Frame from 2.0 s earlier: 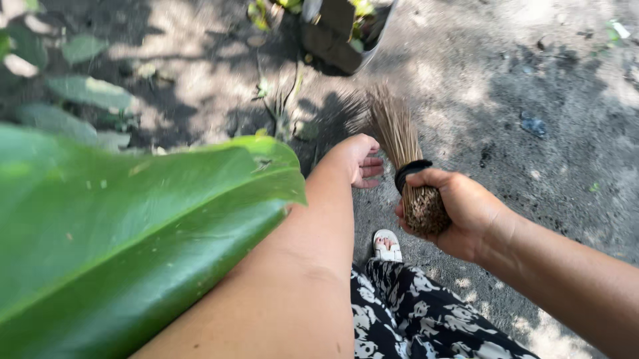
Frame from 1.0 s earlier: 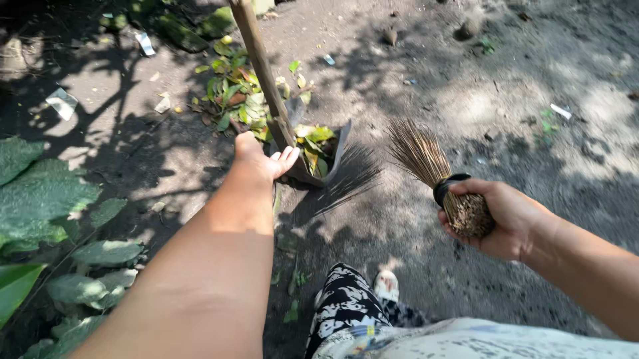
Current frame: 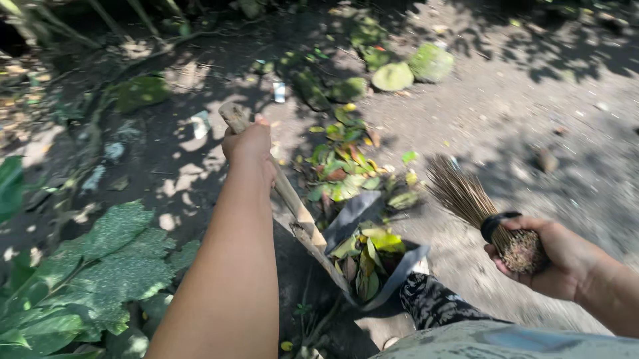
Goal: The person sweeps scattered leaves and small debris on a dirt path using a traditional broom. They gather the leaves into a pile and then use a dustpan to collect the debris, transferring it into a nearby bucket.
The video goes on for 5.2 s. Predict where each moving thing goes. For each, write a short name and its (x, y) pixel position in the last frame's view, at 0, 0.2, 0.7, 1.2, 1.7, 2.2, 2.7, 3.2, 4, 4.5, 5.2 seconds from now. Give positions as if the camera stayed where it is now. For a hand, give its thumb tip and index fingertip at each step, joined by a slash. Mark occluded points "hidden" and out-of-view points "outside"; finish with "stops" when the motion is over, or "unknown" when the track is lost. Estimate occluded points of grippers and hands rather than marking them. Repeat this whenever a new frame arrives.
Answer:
brown stick broom: (485, 215) (449, 161) (384, 109) (342, 90) (366, 99) (369, 98) (354, 80) (345, 121) (317, 139) (296, 148) (330, 198)
gray dustpan with wooden handle: (349, 254) (320, 239) (255, 197) (282, 185) (278, 177) (284, 185) (274, 178) (276, 173) (297, 160) (286, 164) (291, 151)
pile of green and yellow leaves: (351, 168) (351, 168) (351, 168) (351, 168) (351, 168) (349, 164) (350, 163) (340, 160) (332, 163) (315, 159) (320, 168)
left hand: (263, 121)/(246, 125) (227, 99)/(205, 102) (213, 72)/(200, 69) (236, 64)/(225, 61) (241, 63)/(235, 61) (253, 65)/(248, 64) (229, 58)/(225, 59) (247, 51)/(247, 50) (276, 39)/(278, 35) (259, 64)/(259, 56) (266, 56)/(267, 51)
right hand: (507, 224)/(497, 229) (468, 162)/(461, 172) (394, 116)/(396, 123) (346, 100)/(350, 103) (378, 105)/(381, 106) (380, 96)/(388, 101) (361, 86)/(368, 91) (368, 118)/(378, 118) (313, 145)/(324, 154) (295, 155)/(318, 163) (329, 213)/(336, 231)

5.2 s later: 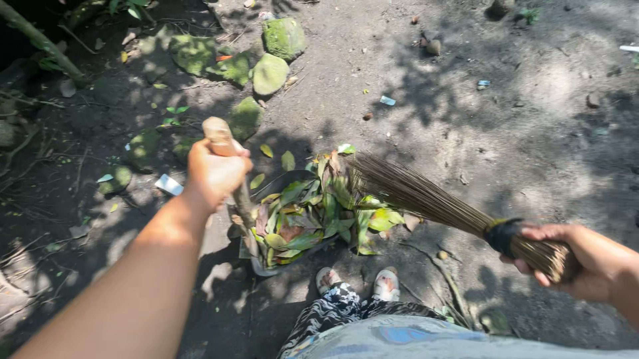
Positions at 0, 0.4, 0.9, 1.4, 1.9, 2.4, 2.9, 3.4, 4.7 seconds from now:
brown stick broom: (469, 219) (443, 234) (360, 250) (398, 258) (358, 255) (440, 218) (406, 170) (297, 157) (393, 199)
gray dustpan with wooden handle: (275, 224) (281, 217) (267, 231) (265, 234) (265, 256) (276, 247) (279, 260) (305, 282) (311, 273)
pile of green and yellow leaves: (329, 207) (330, 205) (301, 211) (310, 217) (293, 231) (305, 223) (301, 232) (309, 231) (324, 254)
left hand: (249, 160)/(243, 154) (281, 172)/(280, 163) (265, 183)/(262, 171) (243, 189)/(241, 178) (226, 203)/(219, 204) (253, 187)/(246, 184) (226, 227)/(220, 227) (230, 269)/(225, 274) (250, 223)/(240, 221)
right hand: (522, 231)/(518, 236) (459, 249)/(459, 256) (397, 270)/(386, 259) (420, 244)/(409, 270) (393, 264)/(393, 276) (459, 220)/(455, 234) (445, 185)/(435, 167) (330, 155)/(324, 155) (455, 179)/(422, 168)

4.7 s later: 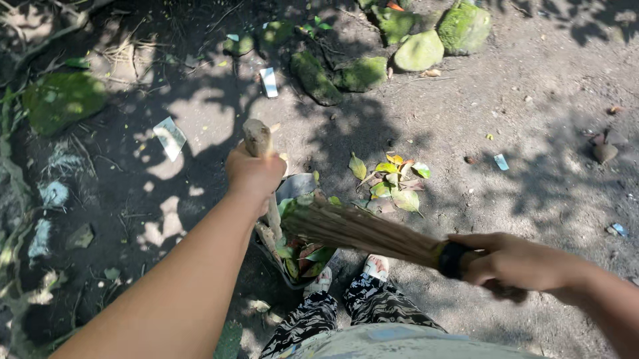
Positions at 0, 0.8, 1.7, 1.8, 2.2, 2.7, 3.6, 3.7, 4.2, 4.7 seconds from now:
brown stick broom: (404, 244) (393, 249) (360, 284) (322, 269) (305, 271) (446, 204) (369, 213) (373, 231) (434, 286) (276, 276)
gray dustpan with wooden handle: (290, 234) (302, 216) (273, 216) (263, 217) (244, 228) (257, 254) (269, 255) (267, 254) (258, 236) (239, 237)
pile of green and yellow leaves: (319, 229) (320, 217) (287, 219) (275, 222) (258, 224) (290, 233) (291, 245) (285, 246) (281, 231) (237, 247)
left hand: (280, 159)/(276, 151) (300, 152)/(297, 147) (298, 174)/(303, 168) (288, 176)/(295, 165) (232, 183)/(228, 175) (219, 222)/(214, 214) (236, 171)/(229, 172) (241, 166)/(235, 168) (261, 156)/(257, 159) (242, 173)/(239, 169)
right hand: (471, 280)/(454, 244) (422, 276)/(419, 261) (374, 307)/(372, 315) (336, 295)/(339, 298) (331, 311)/(346, 275) (481, 216)/(482, 217) (397, 227)/(395, 205) (413, 255)/(406, 224) (478, 312)/(477, 308) (290, 310)/(302, 282)

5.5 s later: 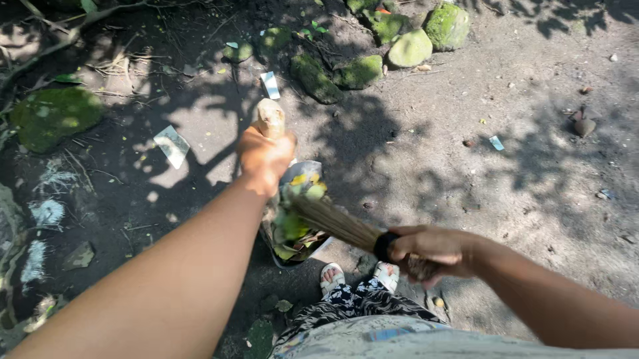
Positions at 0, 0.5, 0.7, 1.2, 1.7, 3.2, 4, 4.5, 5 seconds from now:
brown stick broom: (359, 234) (430, 229) (433, 233) (504, 214) (561, 230) (475, 209) (441, 242) (398, 252) (373, 248)
gray dustpan with wooden handle: (288, 219) (329, 200) (341, 199) (346, 203) (345, 205) (294, 248) (307, 208) (302, 208) (289, 215)
pile of green and yellow leaves: (298, 219) (346, 200) (359, 192) (365, 194) (361, 201) (311, 242) (321, 212) (315, 215) (301, 219)
left hand: (296, 138)/(285, 135) (266, 120)/(256, 131) (206, 219)/(203, 214) (226, 197)/(219, 198) (211, 124)/(210, 133) (183, 180)/(180, 186) (281, 116)/(268, 110) (266, 123)/(257, 114) (280, 131)/(276, 123)
right hand: (395, 255)/(385, 239) (458, 277)/(456, 236) (470, 291)/(466, 244) (601, 257)/(587, 225) outside (533, 237)/(527, 216) (454, 262)/(455, 268) (438, 275)/(430, 280) (393, 256)/(387, 268)

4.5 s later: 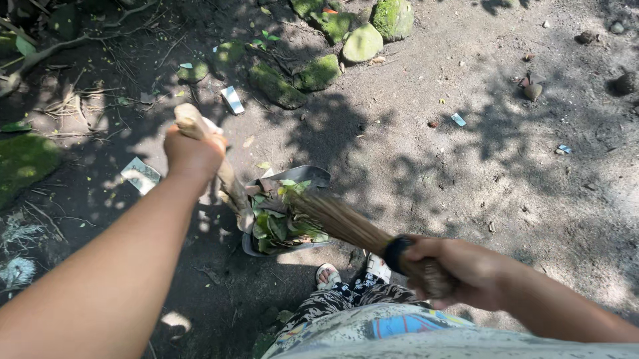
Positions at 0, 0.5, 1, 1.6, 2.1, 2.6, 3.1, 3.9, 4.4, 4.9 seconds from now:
brown stick broom: (371, 237) (349, 239) (364, 248) (324, 266) (381, 233) (356, 243) (350, 229) (370, 236) (353, 225) (347, 265)
gray dustpan with wooden handle: (275, 212) (263, 222) (260, 226) (244, 263) (248, 259) (245, 274) (241, 284) (252, 276) (258, 277) (277, 266)
pile of green and yellow leaves: (286, 216) (275, 223) (270, 231) (252, 269) (260, 257) (255, 270) (254, 280) (262, 277) (268, 277) (283, 271)
left hand: (222, 135)/(212, 127) (238, 140)/(233, 133) (230, 182)/(225, 171) (216, 213)/(212, 207) (192, 214)/(183, 210) (169, 242)/(161, 244) (178, 242)/(166, 244) (178, 266)/(177, 233) (186, 227)/(207, 226) (238, 218)/(244, 227)
right hand: (410, 251)/(406, 258) (369, 242)/(366, 254) (407, 261)/(409, 268) (354, 271)/(353, 281) (408, 244)/(404, 234) (400, 257)/(391, 229) (369, 247)/(364, 233) (412, 242)/(401, 217) (370, 242)/(370, 232) (373, 283)/(367, 260)

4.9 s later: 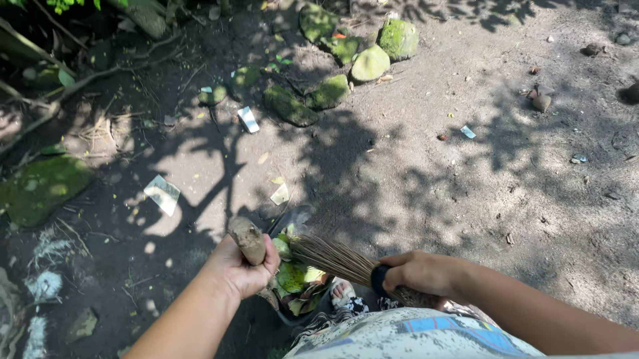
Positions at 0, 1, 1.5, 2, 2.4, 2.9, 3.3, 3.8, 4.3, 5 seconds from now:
brown stick broom: (359, 268) outside outside outside outside hidden hidden hidden hidden hidden
gray dustpan with wooden handle: (292, 271) outside outside outside outside hidden hidden hidden hidden hidden
pile of green and yellow leaves: (298, 276) outside outside outside outside hidden hidden hidden hidden hidden
left hand: (254, 225)/(260, 233) outside outside outside unknown
right hand: (386, 284)/(380, 264) outside outside outside unknown

